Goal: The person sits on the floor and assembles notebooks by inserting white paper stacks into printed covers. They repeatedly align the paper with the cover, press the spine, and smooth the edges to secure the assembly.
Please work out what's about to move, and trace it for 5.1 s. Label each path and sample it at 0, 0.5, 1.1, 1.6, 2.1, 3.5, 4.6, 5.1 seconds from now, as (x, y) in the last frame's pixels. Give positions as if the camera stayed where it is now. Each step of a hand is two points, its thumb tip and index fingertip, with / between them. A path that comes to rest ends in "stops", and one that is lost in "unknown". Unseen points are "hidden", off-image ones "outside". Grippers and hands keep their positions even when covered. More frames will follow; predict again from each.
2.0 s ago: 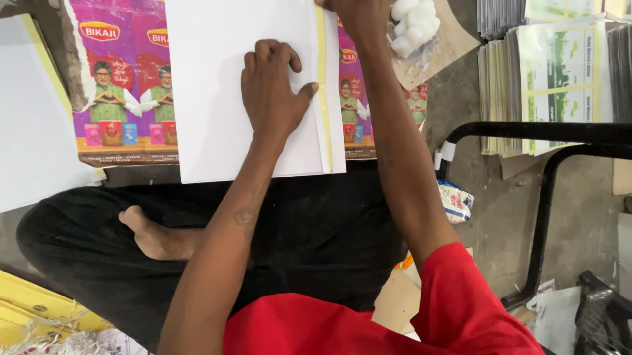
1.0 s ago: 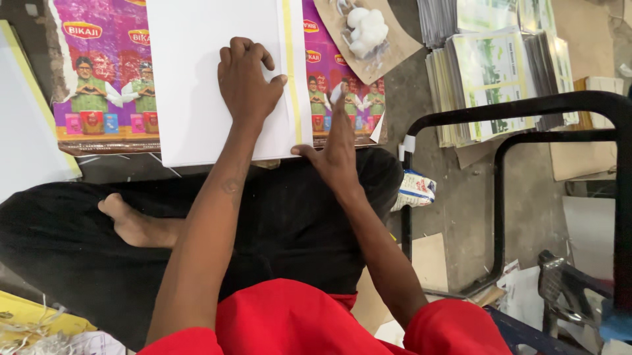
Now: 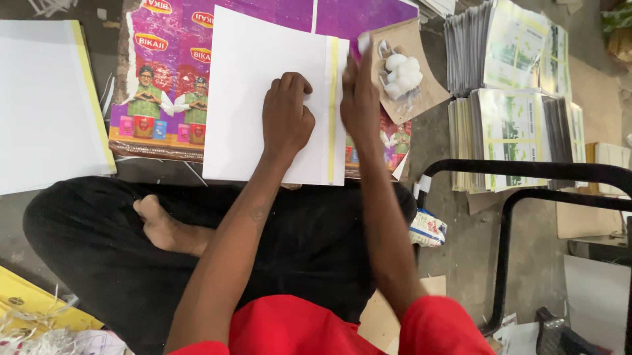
white paper booklet with yellow spine strip: (275, 97) (275, 105) (275, 100) (257, 103) (26, 99) (83, 113) stops
left hand: (295, 107)/(306, 92) (297, 111)/(309, 97) (293, 108)/(304, 94) (198, 85)/(165, 65) outside (309, 101)/(325, 83) (303, 102)/(317, 86) (313, 99)/(318, 89)
right hand: (346, 77)/(370, 40) (341, 109)/(360, 83) (342, 120)/(361, 88) (334, 120)/(365, 85) (321, 119)/(352, 83) (362, 70)/(370, 37) (356, 170)/(337, 150) (353, 172)/(378, 141)

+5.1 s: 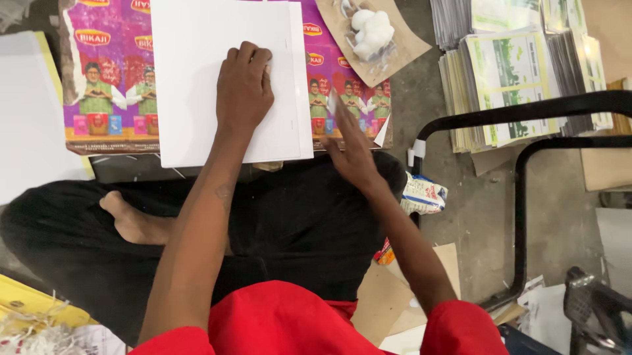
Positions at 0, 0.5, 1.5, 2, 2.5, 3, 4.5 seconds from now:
left hand: (264, 68)/(267, 57) (264, 70)/(269, 55) (264, 66)/(265, 55) (284, 65)/(268, 55) (292, 74)/(271, 75) (290, 79)/(263, 60) (289, 75)/(272, 63)
right hand: (318, 140)/(335, 103) (292, 118)/(317, 75) (302, 107)/(314, 74) (306, 89)/(342, 58) (292, 106)/(311, 60) (294, 78)/(331, 28) (298, 146)/(351, 91)

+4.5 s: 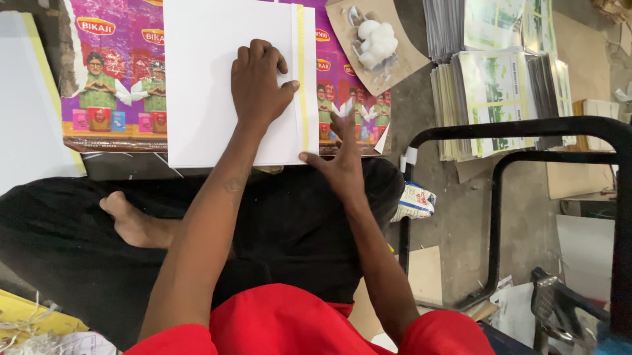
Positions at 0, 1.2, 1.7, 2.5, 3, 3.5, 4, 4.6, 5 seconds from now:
white paper booklet with yellow spine strip: (240, 83) (233, 77) (186, 91) (4, 129) stops
white paper booklet with yellow spine strip: hidden hidden (231, 86) (231, 86) (231, 86) (231, 86) (231, 86) (231, 86) (222, 96)
left hand: (295, 85)/(280, 73) (252, 61)/(246, 46) (149, 104)/(103, 76) outside (289, 93)/(288, 82) (280, 94)/(282, 81) (271, 97)/(279, 77) (291, 100)/(280, 86) (309, 108)/(268, 79)
right hand: (300, 156)/(355, 107) (331, 115)/(352, 88) (340, 201)/(373, 182) (332, 196)/(368, 170) (348, 137)/(349, 94) (312, 45)/(298, 13) (319, 91)/(293, 72) (319, 207)/(302, 180) (318, 190)/(324, 161)

